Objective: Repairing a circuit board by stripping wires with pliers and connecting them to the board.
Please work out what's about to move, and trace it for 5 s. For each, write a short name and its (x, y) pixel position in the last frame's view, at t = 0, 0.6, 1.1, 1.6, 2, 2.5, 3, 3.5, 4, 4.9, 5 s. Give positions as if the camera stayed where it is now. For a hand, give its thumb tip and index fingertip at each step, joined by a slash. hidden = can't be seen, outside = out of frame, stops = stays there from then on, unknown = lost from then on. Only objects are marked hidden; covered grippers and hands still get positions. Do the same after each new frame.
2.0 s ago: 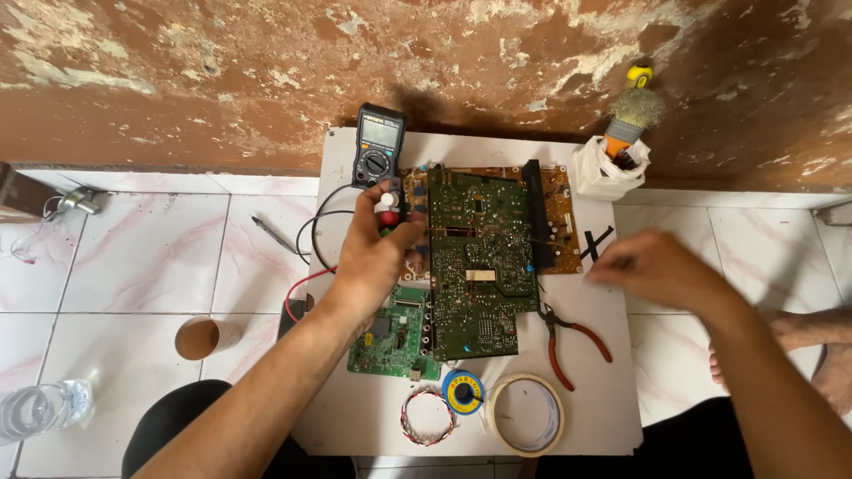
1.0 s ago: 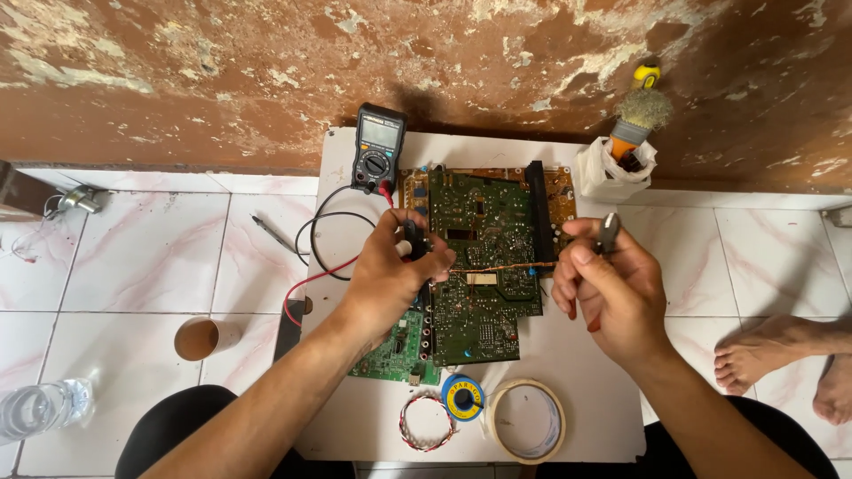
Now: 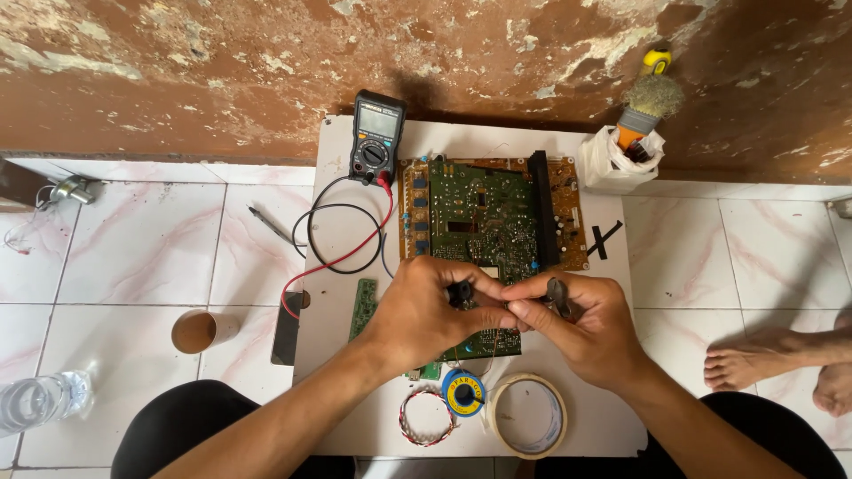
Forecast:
red-handled cutting pliers: (560, 299) (583, 284) (572, 297) (562, 302) (551, 292) (541, 295) (538, 296) (546, 301) stops
black terminal strip with colored knobs and wire: (461, 293) (453, 285) (451, 286) (461, 293) (449, 283) (441, 277) (444, 280) (447, 285) stops
left hand: (513, 321)/(507, 298) (505, 304)/(501, 295) (505, 306)/(500, 294) (512, 314)/(512, 299) (491, 297)/(502, 288) (483, 285)/(497, 266) (488, 288)/(498, 270) (497, 293)/(506, 278) stops
right hand: (517, 308)/(509, 298) (533, 285)/(531, 283) (525, 292)/(526, 274) (519, 298)/(519, 293) (530, 327)/(533, 273) (528, 307)/(516, 267) (524, 306)/(520, 268) (519, 303)/(541, 267) (522, 297)/(544, 266) (527, 289)/(540, 263) (528, 289)/(538, 264)

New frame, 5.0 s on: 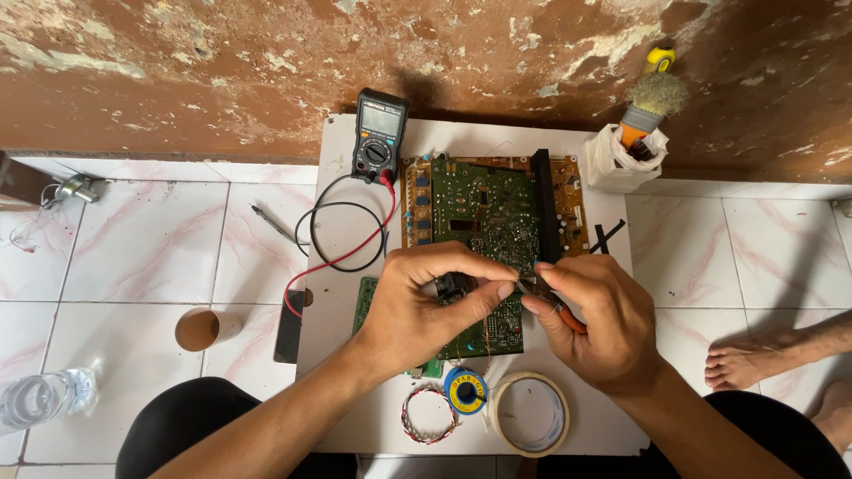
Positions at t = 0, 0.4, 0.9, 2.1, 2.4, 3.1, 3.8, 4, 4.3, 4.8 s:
left hand: (506, 289)/(511, 278) (505, 290)/(512, 275) (507, 287)/(513, 275) (490, 282)/(507, 271) (491, 285)/(504, 274) (498, 290)/(507, 281) (501, 290)/(510, 275) (503, 289)/(511, 275) stops
right hand: (531, 285)/(541, 260) (534, 287)/(543, 262) (545, 284)/(552, 256) (533, 300)/(536, 274) (533, 297)/(538, 272) (535, 296)/(542, 273) (532, 293)/(542, 269) (533, 291)/(542, 268) (532, 294)/(540, 269) (549, 280)/(550, 257)

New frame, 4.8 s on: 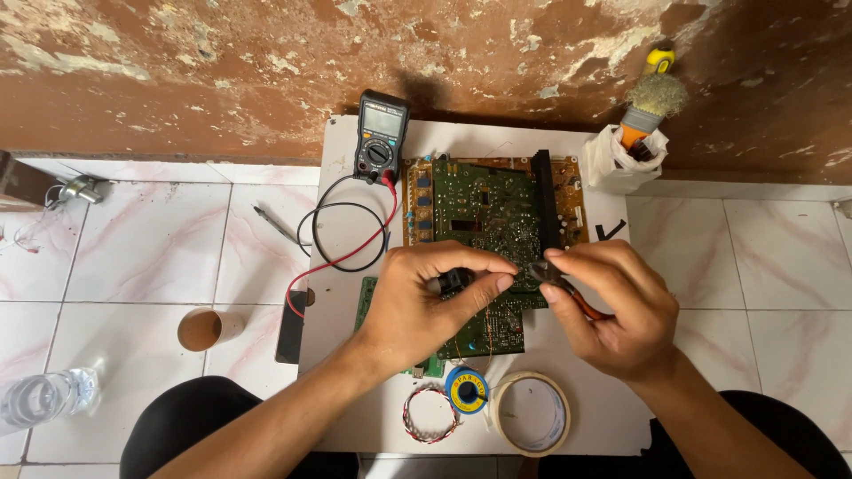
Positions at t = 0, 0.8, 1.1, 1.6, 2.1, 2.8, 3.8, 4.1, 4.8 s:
red-handled cutting pliers: (562, 286) (557, 296) (557, 297) (572, 282) (558, 291) (569, 264) (592, 239) (646, 221) (653, 222)
black terminal strip with colored knobs and wire: (453, 281) (456, 282) (455, 282) (454, 283) (456, 281) (447, 265) (460, 281) (453, 278) (477, 307)
left hand: (504, 281)/(514, 271) (508, 282)/(515, 272) (508, 282)/(516, 272) (510, 284)/(517, 274) (502, 284)/(512, 273) (480, 269)/(489, 255) (493, 283)/(493, 256) (481, 276)/(481, 253) (464, 296)/(480, 271)
right hand: (550, 278)/(551, 255) (544, 285)/(541, 264) (542, 287)/(539, 266) (559, 274)/(560, 250) (546, 283)/(544, 261) (548, 267)/(556, 233) (562, 239)/(557, 242) (619, 205)/(613, 212) (626, 205)/(617, 222)

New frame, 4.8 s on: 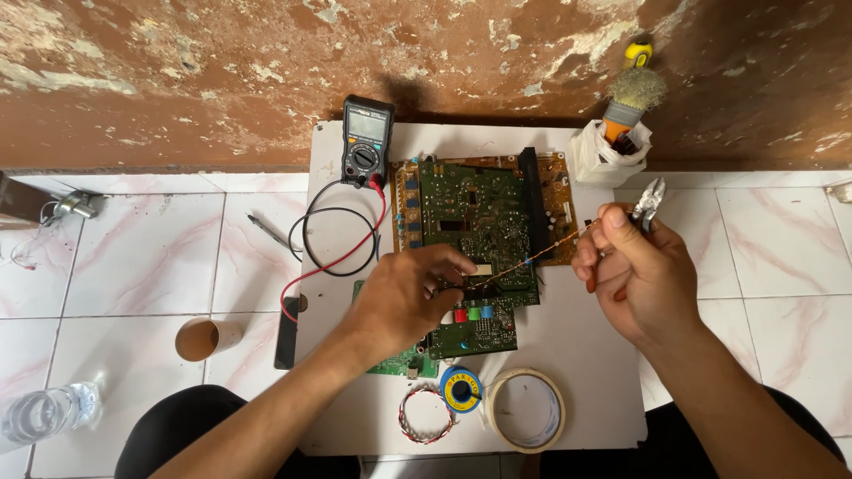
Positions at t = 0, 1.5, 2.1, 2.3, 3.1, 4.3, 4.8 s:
red-handled cutting pliers: (639, 220) (620, 270) (650, 252) (653, 230) (554, 262) (530, 295) (536, 287)
black terminal strip with colored knobs and wire: (466, 309) (473, 298) (475, 297) (475, 297) (485, 322) stops
left hand: (453, 298)/(469, 272) (455, 298)/(465, 282) (453, 300)/(470, 285) (456, 299)/(469, 284) (479, 274)/(490, 257) (494, 281)/(493, 273) (497, 279)/(501, 266)
right hand: (612, 203)/(604, 219) (581, 286)/(570, 289) (606, 265)/(599, 262) (616, 232)/(608, 214) (510, 270)/(508, 253) (490, 306)/(489, 305) (506, 294)/(497, 288)

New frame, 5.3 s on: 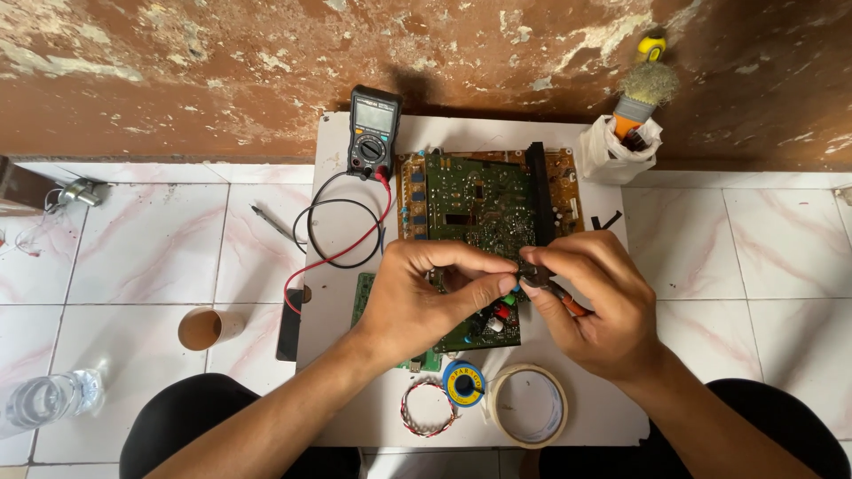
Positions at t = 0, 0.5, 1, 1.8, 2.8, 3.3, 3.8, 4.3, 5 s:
red-handled cutting pliers: (551, 290) (554, 291) (556, 291) (566, 283) (544, 262) (556, 307) (550, 305) (644, 326) (644, 326)
black terminal strip with colored knobs and wire: (493, 313) (493, 313) (493, 313) (493, 313) (500, 309) (503, 306) (516, 273) (541, 272) (553, 276)
left hand: (510, 287)/(511, 271) (512, 291)/(515, 274) (511, 291)/(514, 275) (502, 274)/(506, 256) (500, 274)/(501, 237) (495, 296)/(499, 284) (478, 250)/(481, 244) (489, 253)/(494, 239) (423, 201)/(425, 201)
right hand: (526, 274)/(528, 253) (534, 271)/(528, 257) (539, 262)/(531, 257) (537, 266)/(538, 244) (520, 269)/(513, 270) (567, 327)/(563, 300) (576, 318)/(560, 294) (532, 282)/(513, 262) (535, 292)/(542, 270)

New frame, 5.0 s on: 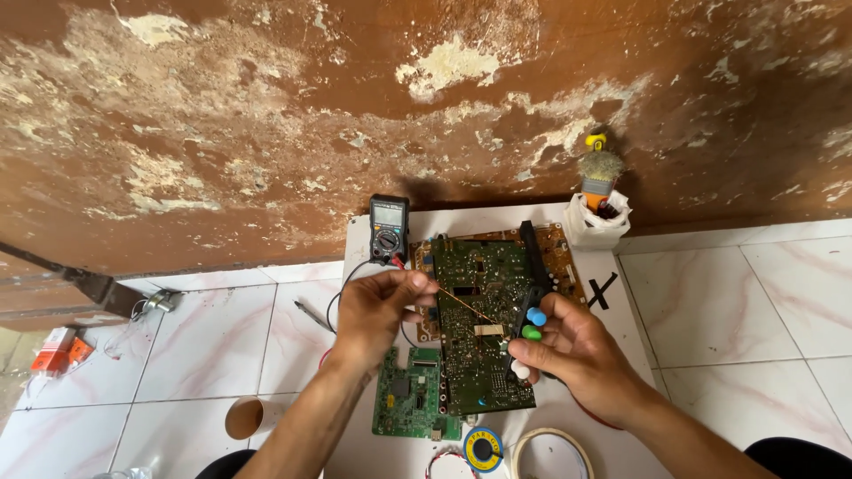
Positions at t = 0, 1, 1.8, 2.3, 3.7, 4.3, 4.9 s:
black terminal strip with colored knobs and wire: (527, 333) (534, 325) (516, 349) (517, 351) (511, 355) (507, 351) (508, 348)
left hand: (424, 282)/(427, 283) (377, 267)/(392, 269) (483, 332)/(481, 321) (441, 305)/(447, 300) (480, 335)/(486, 329) (430, 297)/(436, 292) (409, 297)/(416, 263)
right hand: (520, 350)/(526, 332) (532, 342)/(534, 327) (514, 371)/(531, 348) (514, 373)/(531, 350) (507, 379)/(526, 355) (506, 375)/(518, 351) (510, 364)/(512, 348)

